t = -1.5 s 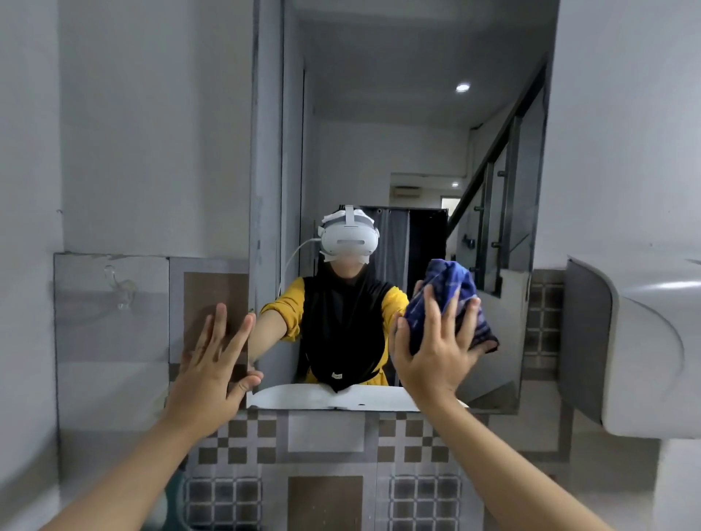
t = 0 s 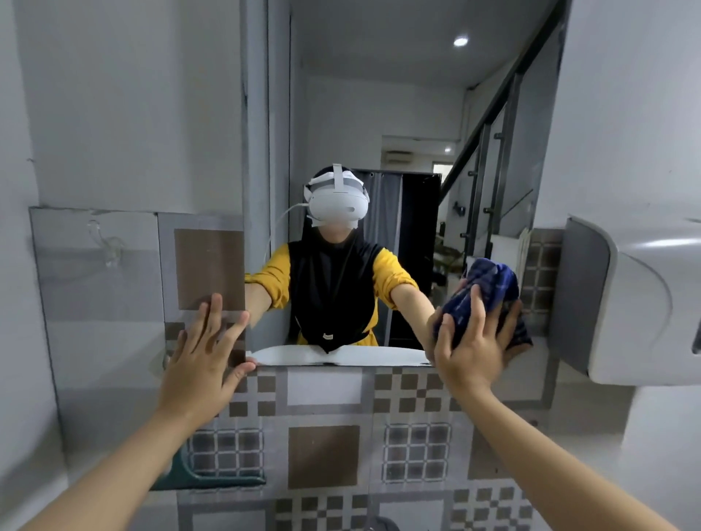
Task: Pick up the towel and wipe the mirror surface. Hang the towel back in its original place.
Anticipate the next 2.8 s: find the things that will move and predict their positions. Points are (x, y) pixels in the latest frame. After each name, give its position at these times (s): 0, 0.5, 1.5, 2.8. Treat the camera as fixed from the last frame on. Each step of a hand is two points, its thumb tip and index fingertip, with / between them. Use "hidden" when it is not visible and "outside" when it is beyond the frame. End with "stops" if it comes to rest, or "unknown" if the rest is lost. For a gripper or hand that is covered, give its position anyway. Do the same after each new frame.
blue plaid towel: (484, 307) (348, 320) (109, 391) (80, 272)
left hand: (257, 358)/(245, 313) (196, 353)/(179, 302) (73, 324)/(112, 299) (40, 209)/(55, 190)
right hand: (449, 314)/(475, 287) (303, 335)/(328, 306) (117, 374)/(134, 318) (66, 215)/(102, 197)

